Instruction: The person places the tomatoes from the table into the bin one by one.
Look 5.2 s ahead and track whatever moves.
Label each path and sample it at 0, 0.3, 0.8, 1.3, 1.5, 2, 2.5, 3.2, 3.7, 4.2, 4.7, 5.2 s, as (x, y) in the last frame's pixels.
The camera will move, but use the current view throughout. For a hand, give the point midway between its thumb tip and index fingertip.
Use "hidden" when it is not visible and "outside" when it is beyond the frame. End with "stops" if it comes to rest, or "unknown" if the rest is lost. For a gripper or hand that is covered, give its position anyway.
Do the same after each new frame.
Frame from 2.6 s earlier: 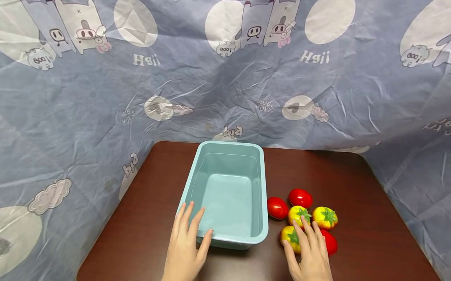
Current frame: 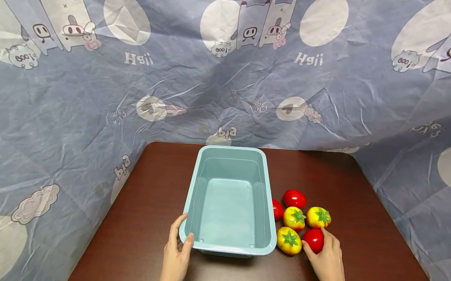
red and yellow tomato: (314, 240) (317, 241) (317, 220) (297, 202) (288, 197) (263, 193) (246, 202) (241, 217) (244, 230) (209, 233) stops
right hand: (320, 237) (323, 236) (324, 213) (310, 195) (302, 190) (276, 185) (250, 197) (241, 218) (245, 225) (259, 207) (303, 208) (301, 229)

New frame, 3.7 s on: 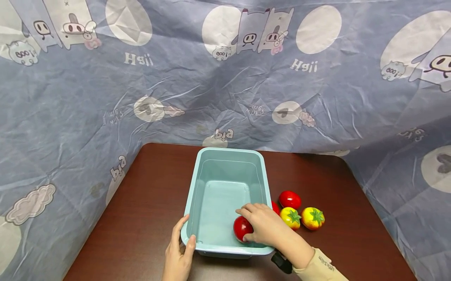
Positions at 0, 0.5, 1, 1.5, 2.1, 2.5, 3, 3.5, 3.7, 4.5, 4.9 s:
red and yellow tomato: (244, 229) (211, 233) stops
red and yellow tomato: (286, 242) (286, 242) (286, 242) (286, 242) (288, 241) (289, 241) (287, 242) (291, 240) (291, 238) (296, 216) (294, 205)
right hand: (245, 225) (259, 207) (301, 207) (298, 228) (290, 238) (289, 239) (289, 241) (291, 239) (293, 237) (301, 214) (298, 203)

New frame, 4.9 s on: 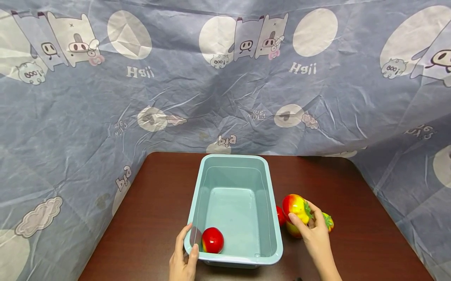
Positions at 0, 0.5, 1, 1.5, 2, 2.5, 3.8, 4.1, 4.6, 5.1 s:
red and yellow tomato: (296, 210) (288, 203) (268, 212) (252, 222) (248, 229) (254, 248) stops
right hand: (302, 208) (294, 202) (271, 210) (252, 223) (249, 231) (250, 234) (300, 213) (318, 212) (327, 214) (328, 221)

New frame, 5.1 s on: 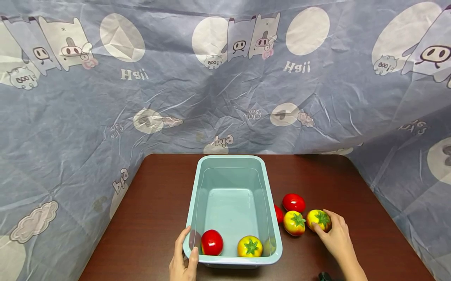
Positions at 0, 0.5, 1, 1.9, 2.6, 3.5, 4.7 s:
red and yellow tomato: (319, 221) (317, 220) (318, 221) (319, 212) (302, 200) (259, 211) (251, 217)
right hand: (325, 218) (322, 219) (324, 220) (324, 210) (311, 199) (265, 210) (255, 219)

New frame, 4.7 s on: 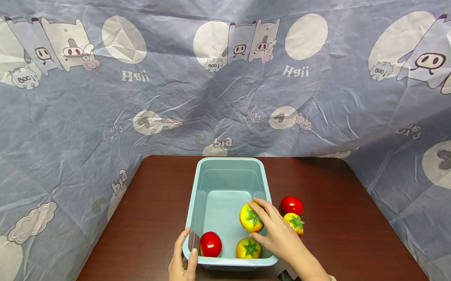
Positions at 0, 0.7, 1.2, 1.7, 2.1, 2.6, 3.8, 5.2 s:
red and yellow tomato: (252, 217) (253, 218) (240, 201) stops
right hand: (254, 220) (255, 221) (255, 222) (261, 217) (280, 209) (299, 213) (299, 225) (302, 223)

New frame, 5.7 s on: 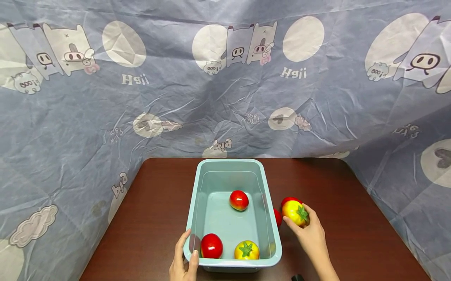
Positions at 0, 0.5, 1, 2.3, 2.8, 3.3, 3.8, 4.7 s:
red and yellow tomato: (295, 214) (293, 207) (283, 204) (256, 214) (254, 217) (242, 216) stops
right hand: (301, 211) (299, 204) (289, 201) (259, 215) (256, 219) (255, 222) (258, 218) (288, 205)

